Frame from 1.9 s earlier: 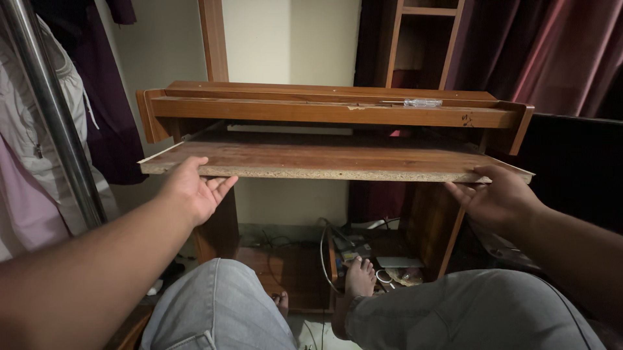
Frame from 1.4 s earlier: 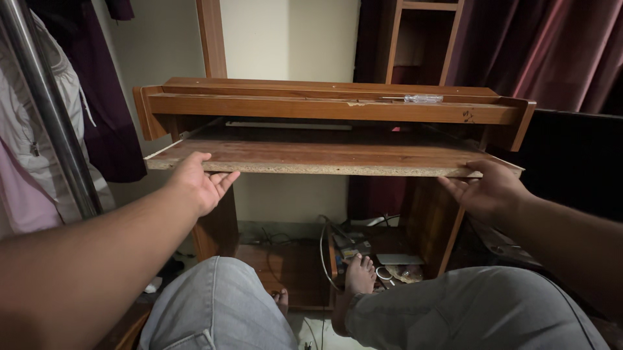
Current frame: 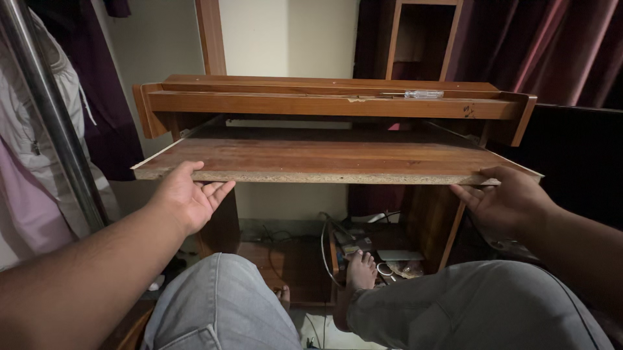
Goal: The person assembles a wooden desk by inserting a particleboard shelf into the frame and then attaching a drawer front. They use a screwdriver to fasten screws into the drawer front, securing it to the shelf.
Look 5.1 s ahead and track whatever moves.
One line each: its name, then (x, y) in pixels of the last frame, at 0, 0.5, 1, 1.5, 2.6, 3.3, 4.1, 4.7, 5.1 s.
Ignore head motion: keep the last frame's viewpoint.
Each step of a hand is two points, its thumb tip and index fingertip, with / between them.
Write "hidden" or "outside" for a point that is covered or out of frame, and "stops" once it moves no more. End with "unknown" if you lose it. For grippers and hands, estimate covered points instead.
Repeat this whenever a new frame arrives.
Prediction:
left hand: (202, 164)/(201, 181) (201, 168)/(204, 181) (199, 165)/(205, 181) (199, 168)/(208, 183) (179, 157)/(189, 182) (121, 162)/(149, 188) (131, 120)/(112, 111) (232, 79)/(229, 70) (246, 91)/(245, 78)
right hand: (489, 170)/(475, 182) (492, 173)/(475, 187) (509, 171)/(486, 194) (512, 172)/(494, 187) (522, 171)/(504, 188) (555, 172)/(529, 182) (548, 170)/(533, 180) (526, 118)/(537, 117) (465, 102)/(468, 98)

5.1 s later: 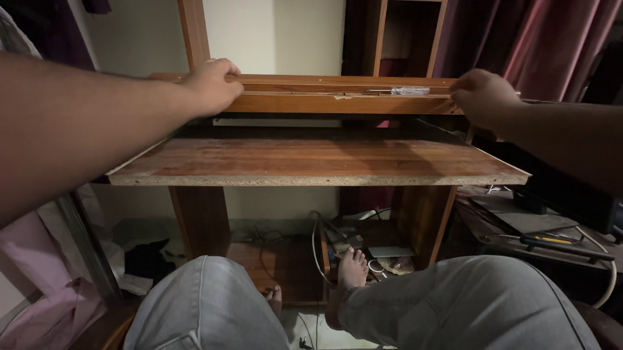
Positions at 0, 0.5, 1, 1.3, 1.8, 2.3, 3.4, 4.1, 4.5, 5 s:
long wooden drawer front strip: (317, 81) (321, 81) (317, 79) (319, 74) (319, 82) (322, 77) (336, 172) (336, 184) stops
left hand: (235, 88)/(234, 74) (241, 85)/(242, 72) (250, 84)/(249, 69) (201, 68)/(209, 73) (224, 80)/(220, 72) (250, 90)/(251, 69) (234, 196)/(223, 151) (238, 204)/(231, 166) stops
right hand: (454, 96)/(458, 93) (444, 91)/(446, 86) (437, 84)/(439, 74) (435, 82)/(435, 67) (431, 81)/(428, 63) (431, 82)/(425, 60) (493, 195)/(502, 151) (477, 206)/(494, 166) (476, 208)/(492, 166) (472, 205)/(492, 166)

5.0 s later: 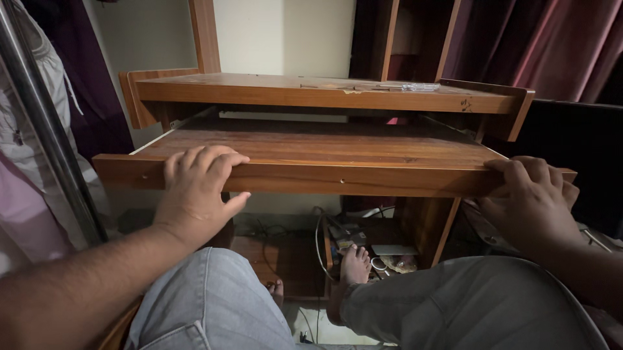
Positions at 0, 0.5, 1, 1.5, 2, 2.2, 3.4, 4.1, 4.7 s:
left hand: (246, 198)/(242, 159) (247, 199)/(243, 160) (248, 199)/(243, 159) (247, 198)/(243, 158) (248, 198)/(244, 158) (248, 199)/(244, 159) (247, 199)/(245, 158) (254, 192)/(234, 153) (235, 161)/(238, 188)
right hand: (475, 202)/(497, 164) (479, 202)/(498, 162) (475, 201)/(499, 162) (477, 200)/(500, 162) (482, 200)/(500, 161) (479, 201)/(499, 162) (475, 204)/(497, 164) (468, 202)/(495, 164) (471, 206)/(507, 150)

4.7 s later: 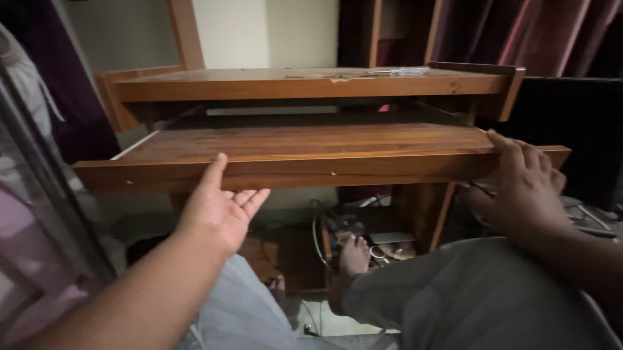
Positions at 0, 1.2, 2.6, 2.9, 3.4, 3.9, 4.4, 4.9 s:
right hand: (464, 188)/(497, 129) (516, 121)/(615, 8) (495, 150)/(556, 55) (491, 167)/(513, 133) (502, 149)/(496, 190) (489, 150)/(484, 189) (482, 148)/(488, 178) (485, 148)/(492, 177)

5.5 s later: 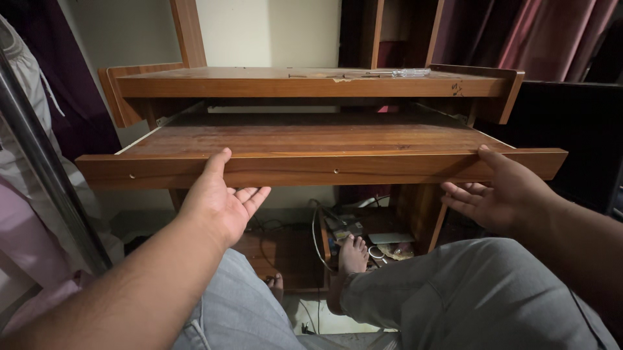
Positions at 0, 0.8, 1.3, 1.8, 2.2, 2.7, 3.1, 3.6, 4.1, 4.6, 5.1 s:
left hand: (227, 149)/(227, 175) (284, 144)/(284, 175) (291, 145)/(286, 167) (289, 144)/(286, 167) (291, 145)/(286, 170) (289, 147)/(284, 169) (295, 156)/(291, 178) (297, 163)/(304, 160) (299, 159)/(305, 158) (292, 152)/(289, 176) (291, 151)/(287, 178)
right hand: (485, 149)/(485, 176) (456, 145)/(461, 178) (428, 145)/(418, 176) (427, 146)/(419, 174) (422, 147)/(413, 174) (430, 145)/(423, 177) (432, 158)/(421, 173) (440, 166)/(421, 174) (440, 164)/(416, 176) (433, 153)/(413, 170) (432, 153)/(416, 173)

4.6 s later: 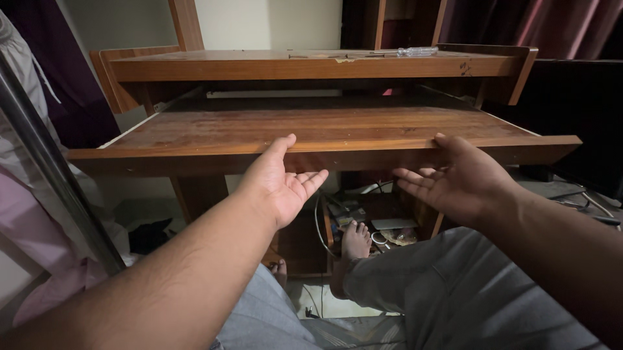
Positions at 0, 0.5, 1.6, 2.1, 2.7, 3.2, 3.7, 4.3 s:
left hand: (292, 136)/(289, 162) (290, 135)/(287, 164) (286, 121)/(290, 161) (288, 126)/(286, 160) (294, 135)/(287, 161) (295, 144)/(298, 148) stops
right hand: (440, 135)/(419, 154) (439, 135)/(422, 157) (440, 125)/(437, 175) (441, 127)/(434, 161) (441, 138)/(422, 160) (440, 147)/(417, 161) stops

